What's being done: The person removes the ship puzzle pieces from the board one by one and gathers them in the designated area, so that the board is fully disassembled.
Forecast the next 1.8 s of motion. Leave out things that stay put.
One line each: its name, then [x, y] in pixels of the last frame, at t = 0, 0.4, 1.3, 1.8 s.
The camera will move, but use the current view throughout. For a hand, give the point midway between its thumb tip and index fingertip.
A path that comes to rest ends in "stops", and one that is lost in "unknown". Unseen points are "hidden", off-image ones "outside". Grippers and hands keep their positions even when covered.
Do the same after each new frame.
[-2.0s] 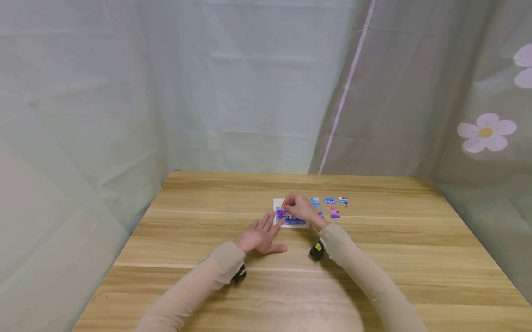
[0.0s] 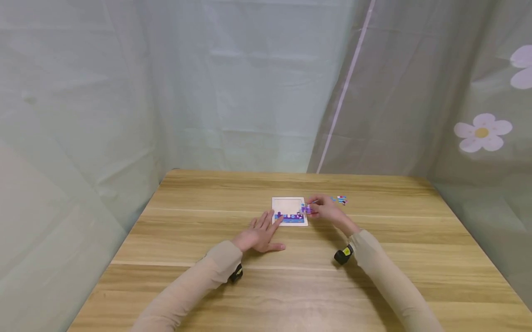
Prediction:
purple and pink puzzle piece: [306, 209] [314, 210] [329, 208] [338, 211]
right hand: [300, 206] [306, 206] [322, 204] [333, 207]

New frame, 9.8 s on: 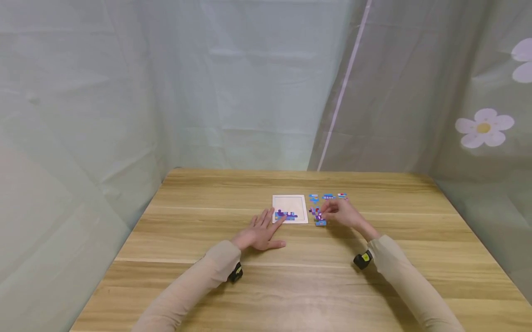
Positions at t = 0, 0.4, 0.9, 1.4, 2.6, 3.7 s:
right hand: [314, 216] [312, 219] [312, 218] [307, 215] [295, 212] [285, 215]

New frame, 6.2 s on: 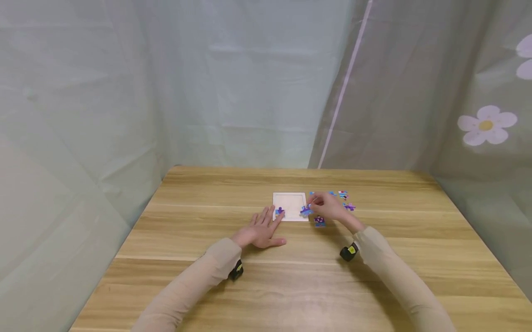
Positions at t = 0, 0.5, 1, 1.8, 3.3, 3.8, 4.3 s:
blue puzzle piece with ship hull: [306, 211] [312, 212] [317, 215] [327, 218] [337, 220] stops
right hand: [301, 207] [306, 209] [312, 211] [324, 213] [334, 218] [334, 216] [325, 212]

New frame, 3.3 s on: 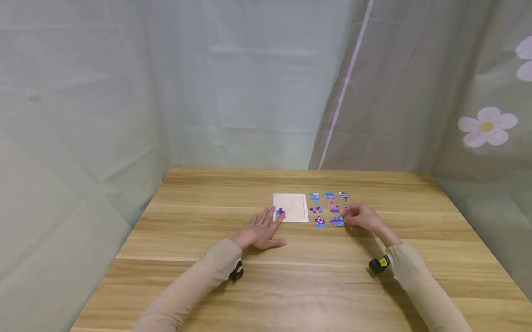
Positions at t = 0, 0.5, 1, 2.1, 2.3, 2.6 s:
right hand: [334, 219] [334, 217] [325, 213] [303, 209] [299, 209] [293, 211]

